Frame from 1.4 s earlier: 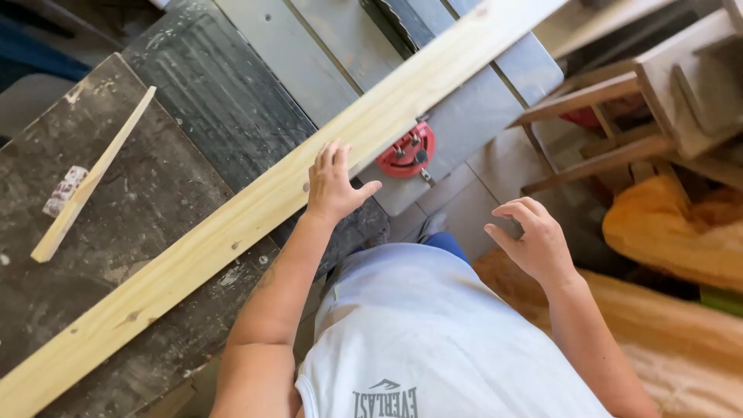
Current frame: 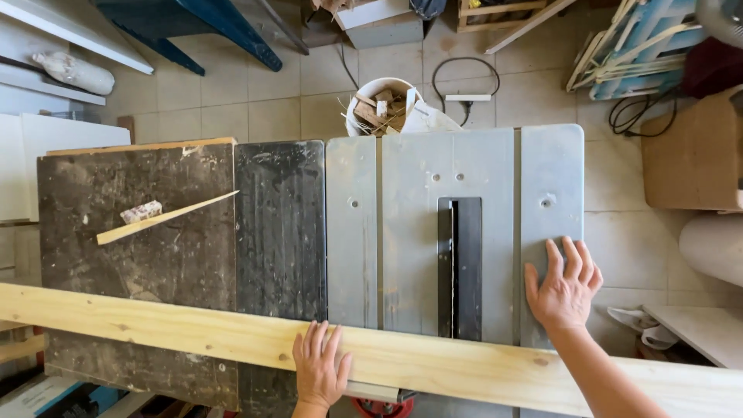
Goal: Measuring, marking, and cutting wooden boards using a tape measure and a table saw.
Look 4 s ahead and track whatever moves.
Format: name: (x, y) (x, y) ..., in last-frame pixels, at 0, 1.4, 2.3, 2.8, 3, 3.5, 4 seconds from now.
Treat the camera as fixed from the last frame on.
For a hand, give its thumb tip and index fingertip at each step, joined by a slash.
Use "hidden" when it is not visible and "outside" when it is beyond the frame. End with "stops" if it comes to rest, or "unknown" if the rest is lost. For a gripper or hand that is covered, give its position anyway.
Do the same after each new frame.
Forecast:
long pine board: (209, 333) (82, 385) (81, 401) (211, 384) (211, 387) (187, 393) (192, 386)
left hand: (349, 353)/(340, 327) (344, 352)/(335, 328) (348, 349)/(338, 321) (355, 361)/(342, 333) (355, 380)/(342, 334) (346, 405)/(331, 345) (349, 402)/(334, 340)
right hand: (528, 268)/(549, 242) (500, 198)/(499, 168) (578, 345)/(580, 339) outside outside (339, 394)/(343, 379) outside/(326, 403)

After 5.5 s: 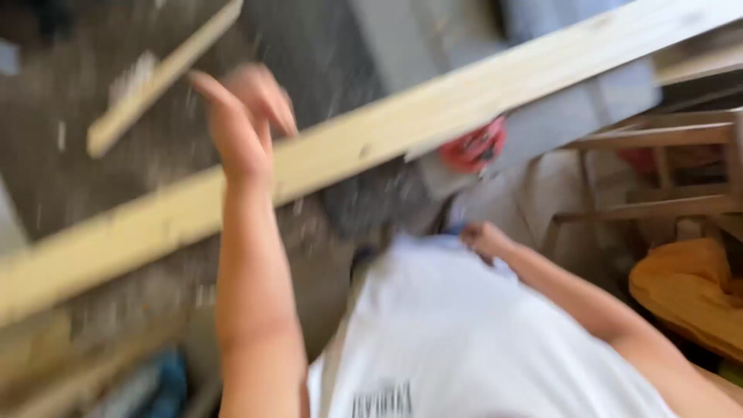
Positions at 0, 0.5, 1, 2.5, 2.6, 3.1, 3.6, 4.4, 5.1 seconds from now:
long pine board: (174, 218) (291, 173) (286, 172) (311, 169) (311, 170) (313, 167) (316, 164) (303, 172) (293, 175)
left hand: (190, 82)/(262, 122) (433, 168)/(388, 112) (416, 172)/(395, 111) (429, 165)/(410, 103) (430, 165)/(415, 100) (427, 164)/(418, 100) (428, 163)/(419, 99) (426, 163)/(421, 101) (428, 152)/(453, 102)
right hand: (462, 238)/(461, 237) (593, 140)/(600, 135) (630, 55)/(642, 67) (643, 43)/(664, 64) (639, 44)/(661, 63) (632, 49)/(653, 68) (632, 48)/(652, 68) (484, 187)/(482, 153) (471, 173)/(488, 142)

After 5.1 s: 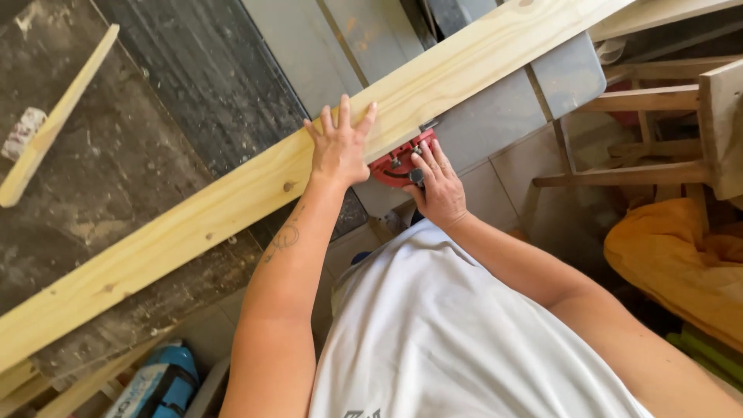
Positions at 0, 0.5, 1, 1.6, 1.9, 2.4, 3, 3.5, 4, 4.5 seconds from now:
long pine board: (201, 221) (205, 216) (204, 214) (202, 208) (200, 207) (196, 206) (194, 199) (189, 191) (186, 184) (181, 176)
red miter gauge: (402, 161) (398, 156) (398, 154) (398, 150) (397, 149) (395, 147) (393, 142) (388, 135) (386, 129) (383, 122)
left hand: (353, 165)/(373, 107) (351, 160)/(371, 105) (351, 157)/(370, 102) (348, 152)/(370, 96) (347, 151)/(368, 96) (345, 148)/(366, 92) (349, 145)/(363, 86) (343, 137)/(358, 78) (343, 130)/(355, 71) (338, 123)/(351, 64)
right hand: (399, 187)/(413, 153) (398, 182)/(410, 148) (396, 179)/(408, 146) (395, 176)/(406, 142) (394, 175)/(406, 142) (393, 173)/(405, 140) (394, 166)/(403, 136) (390, 158)/(398, 127) (387, 152)/(397, 121) (382, 146)/(393, 113)

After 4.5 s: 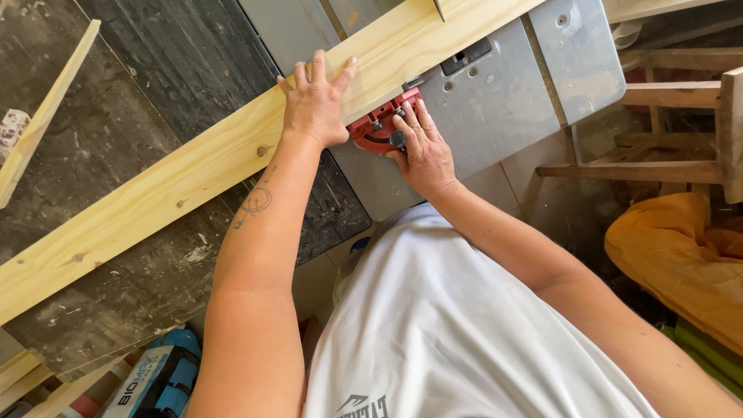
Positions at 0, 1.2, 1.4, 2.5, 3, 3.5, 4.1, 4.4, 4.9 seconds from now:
long pine board: (173, 186) (168, 177) (165, 174) (159, 166) (159, 166) (153, 176) (155, 206) (156, 223) (155, 226)
shorter pine board piece: hidden hidden hidden hidden hidden outside outside (648, 41) (652, 40)
red miter gauge: (384, 122) (379, 113) (376, 109) (377, 104) (373, 99) (372, 108) (384, 129) (393, 140) (392, 142)
left hand: (337, 125)/(351, 62) (333, 117)/(346, 52) (331, 114)/(343, 47) (326, 111)/(340, 40) (320, 106)/(335, 36) (323, 120)/(327, 53) (335, 149)/(324, 86) (348, 165)/(328, 102) (317, 190)/(320, 110)
right hand: (383, 150)/(395, 115) (380, 141)/(391, 107) (377, 137)/(387, 102) unknown

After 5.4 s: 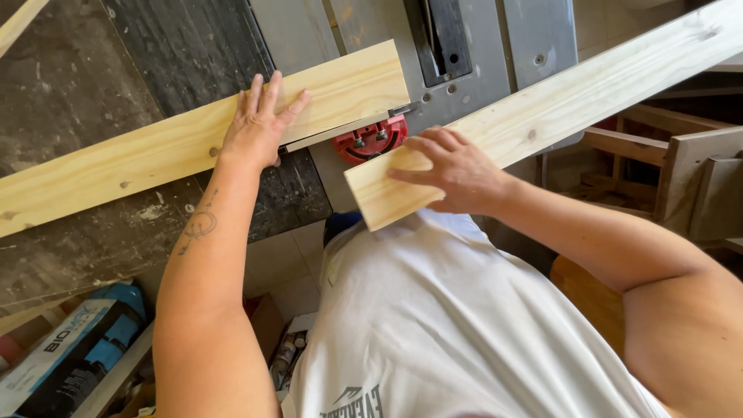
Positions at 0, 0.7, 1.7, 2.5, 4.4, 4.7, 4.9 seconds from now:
long pine board: (121, 165) (45, 197) (55, 192) (23, 194) hidden hidden hidden
shorter pine board piece: (569, 102) (448, 175) (373, 192) (315, 195) (243, 188) stops
left hand: (261, 157)/(306, 96) (246, 170)/(248, 115) (165, 252)/(150, 202) (105, 205)/(67, 142) unknown
right hand: (427, 204)/(389, 175) (274, 260)/(217, 239) (254, 242)/(204, 211) (164, 194)/(202, 175) outside outside outside

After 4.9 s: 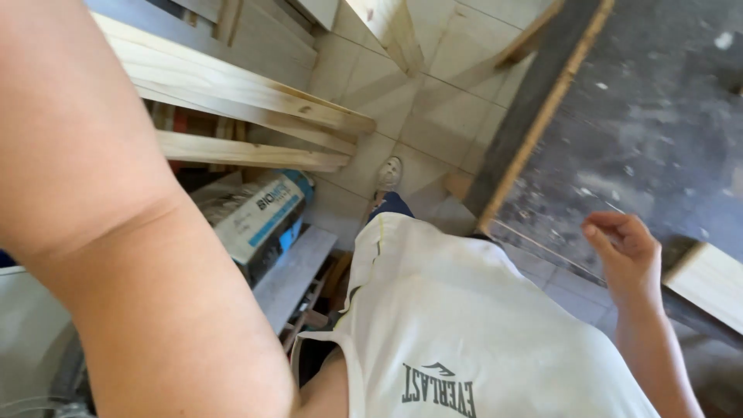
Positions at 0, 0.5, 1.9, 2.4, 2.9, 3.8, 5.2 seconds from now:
right hand: (587, 231)/(593, 223) (506, 167)/(509, 158) (461, 209)/(470, 201) (476, 209)/(525, 193) (549, 111)/(548, 139) outside unknown

